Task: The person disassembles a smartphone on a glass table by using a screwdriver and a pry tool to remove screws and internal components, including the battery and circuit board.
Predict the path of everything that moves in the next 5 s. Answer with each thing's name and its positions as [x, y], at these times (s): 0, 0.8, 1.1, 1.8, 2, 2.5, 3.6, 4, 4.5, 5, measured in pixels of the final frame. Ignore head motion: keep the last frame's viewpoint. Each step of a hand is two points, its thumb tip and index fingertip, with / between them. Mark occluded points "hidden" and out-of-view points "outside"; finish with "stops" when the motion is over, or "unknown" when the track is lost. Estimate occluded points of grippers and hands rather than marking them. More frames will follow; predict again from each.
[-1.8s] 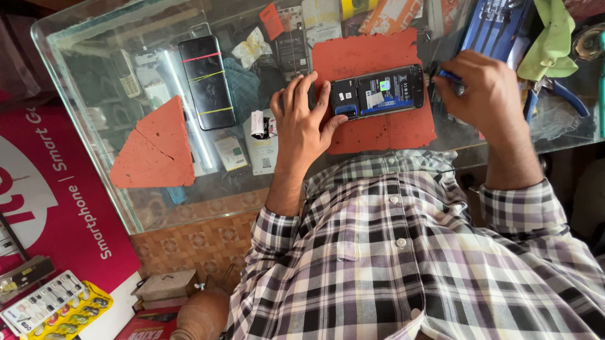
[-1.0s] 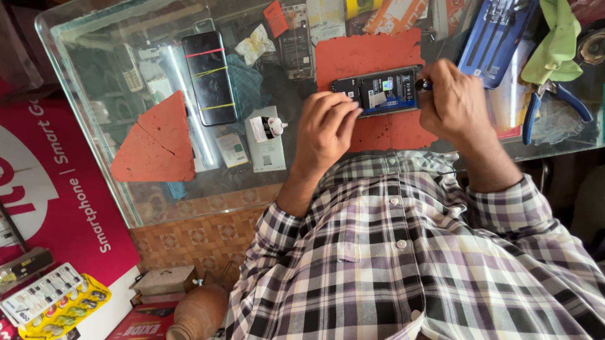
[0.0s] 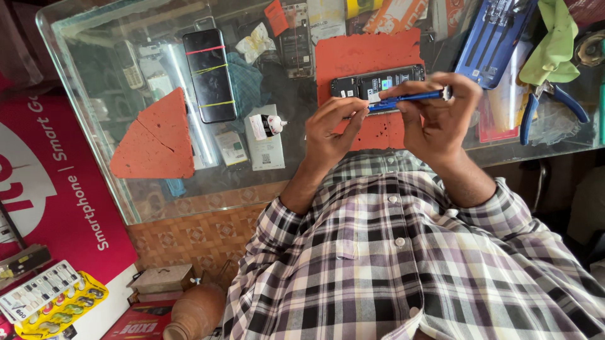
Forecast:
blue precision screwdriver: [408, 98] [385, 113] [366, 93] [366, 92] [362, 92] [366, 91] [365, 91] [367, 92] [483, 55] [450, 78]
left hand: [364, 112]/[364, 105] [366, 114]/[359, 111] [353, 99]/[345, 96] [343, 109]/[354, 97] [346, 106]/[352, 87] [352, 111]/[345, 80] [352, 111]/[349, 85] stops
right hand: [403, 100]/[434, 78] [383, 117]/[408, 108] [364, 96]/[381, 83] [371, 92]/[376, 81] [368, 104]/[381, 91] [357, 103]/[371, 89] [357, 95]/[377, 78] [362, 97]/[372, 81] [474, 68]/[474, 53] [450, 79]/[460, 82]

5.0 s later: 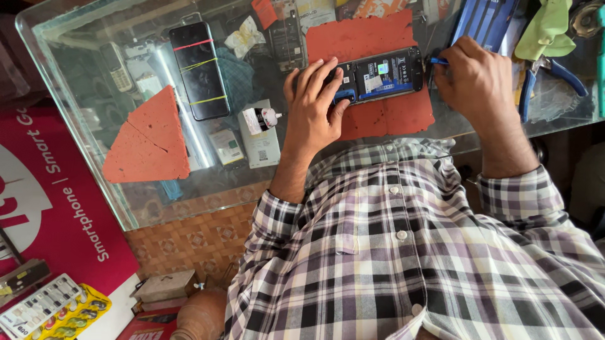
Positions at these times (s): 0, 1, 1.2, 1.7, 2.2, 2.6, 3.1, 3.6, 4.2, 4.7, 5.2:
blue precision screwdriver: [440, 61] [383, 119] [373, 114] [398, 114] [399, 118] [384, 127] [362, 53] [362, 49] [352, 51] [352, 56] [359, 46]
left hand: [346, 102]/[339, 73] [367, 132]/[363, 127] [358, 134]/[355, 132] [363, 126]/[359, 120] [364, 125]/[359, 122] [359, 122]/[357, 114] [337, 80]/[348, 60] [337, 79]/[346, 55] [333, 77]/[336, 61] stops
right hand: [440, 63]/[450, 64] [372, 127]/[379, 124] [374, 122]/[372, 120] [391, 118]/[434, 98] [389, 123]/[427, 113] [376, 128]/[394, 124] [368, 53]/[375, 47] [352, 58]/[373, 36] [353, 61]/[368, 38] [352, 62]/[364, 42] [353, 54]/[372, 33]

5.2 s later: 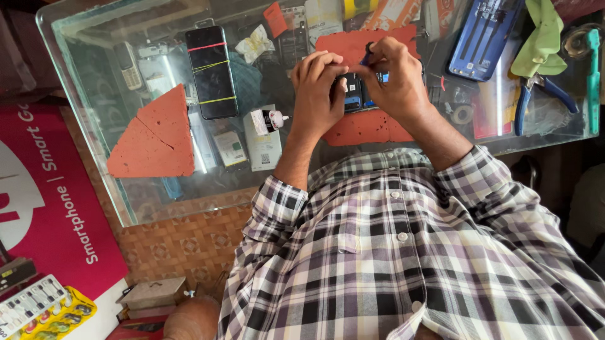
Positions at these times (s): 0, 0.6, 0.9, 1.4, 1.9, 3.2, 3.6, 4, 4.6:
blue precision screwdriver: [367, 57] [466, 110] [449, 121] [408, 136] [393, 138] [384, 136] [364, 113] [349, 101] [344, 98]
left hand: [341, 82]/[344, 71] [342, 83]/[346, 71] [337, 84]/[343, 68] [377, 146]/[372, 134] [370, 146]/[369, 140] [361, 138]/[356, 135] [351, 116]/[344, 112] [326, 121]/[337, 105] [328, 121]/[337, 105]
right hand: [360, 64]/[380, 45] [456, 115]/[465, 112] [445, 123]/[448, 114] [404, 141]/[405, 133] [381, 142]/[388, 140] [377, 141]/[396, 134] [361, 118]/[375, 108] [354, 102]/[356, 94] [351, 105]/[351, 92]

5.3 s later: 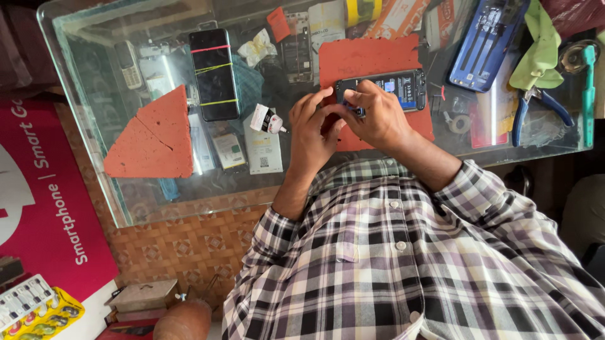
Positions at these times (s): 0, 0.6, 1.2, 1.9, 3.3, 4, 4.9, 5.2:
blue precision screwdriver: [348, 106] [343, 105] hidden hidden [424, 50] [400, 126] [425, 121] [414, 126]
left hand: [344, 121]/[338, 109] [338, 121]/[335, 109] [334, 121]/[334, 106] [341, 118]/[334, 102] [344, 118]/[343, 103] [382, 134]/[377, 122] [373, 132]/[374, 125] [377, 132]/[374, 126]
right hand: [336, 109]/[347, 85] [337, 114]/[347, 95] [338, 116]/[334, 92] [347, 115]/[330, 95] [432, 52]/[433, 45] [387, 125]/[392, 118] [420, 122]/[454, 107] [406, 132]/[445, 125]

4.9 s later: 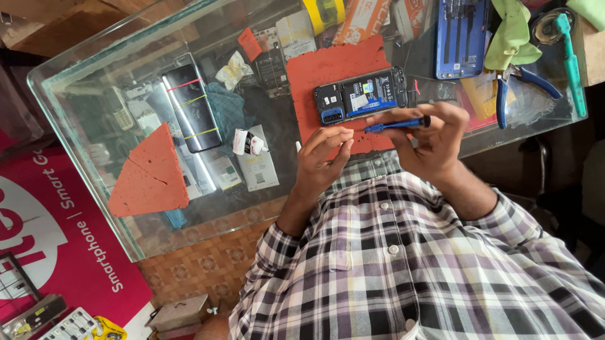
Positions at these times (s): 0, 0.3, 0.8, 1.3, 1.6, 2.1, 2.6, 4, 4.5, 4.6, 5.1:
blue precision screwdriver: [395, 126] [387, 131] [371, 135] [366, 137] [369, 133] [357, 132] [337, 105] [334, 106] [336, 105] [336, 104] hidden
left hand: [351, 141]/[349, 135] [356, 140]/[350, 135] [353, 139]/[350, 136] [349, 139]/[342, 135] [350, 136]/[344, 134] [347, 135]/[341, 130] [328, 118]/[328, 111] [338, 127]/[327, 107] [341, 128]/[325, 105] [337, 129]/[325, 104] [345, 125]/[313, 92]
right hand: [392, 127]/[419, 109] [382, 137]/[416, 128] [368, 144]/[384, 129] [362, 143]/[373, 130] [365, 140]/[379, 126] [353, 138]/[367, 124] [341, 108]/[346, 92] [330, 114]/[329, 100] [330, 115]/[331, 96] [332, 121]/[334, 101] [327, 118]/[322, 104]

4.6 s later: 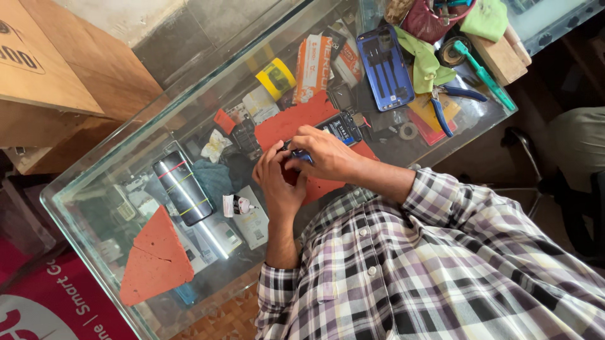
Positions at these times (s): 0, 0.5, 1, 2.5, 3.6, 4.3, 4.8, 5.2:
blue precision screwdriver: [293, 151] hidden hidden [333, 152] [328, 167] [307, 174] [293, 168] [292, 170]
left hand: [305, 170]/[287, 152] [308, 166]/[274, 145] [308, 165]/[275, 144] [324, 163]/[322, 162] [311, 174]/[304, 176] [301, 177]/[292, 175] [294, 182]/[288, 172] [298, 189]/[295, 172]
right hand: [294, 166]/[290, 149] [292, 163]/[284, 153] [294, 159]/[286, 147] [328, 162]/[336, 156] [327, 173]/[343, 157] [309, 181]/[310, 168] [303, 169]/[295, 166] [307, 168]/[296, 166]

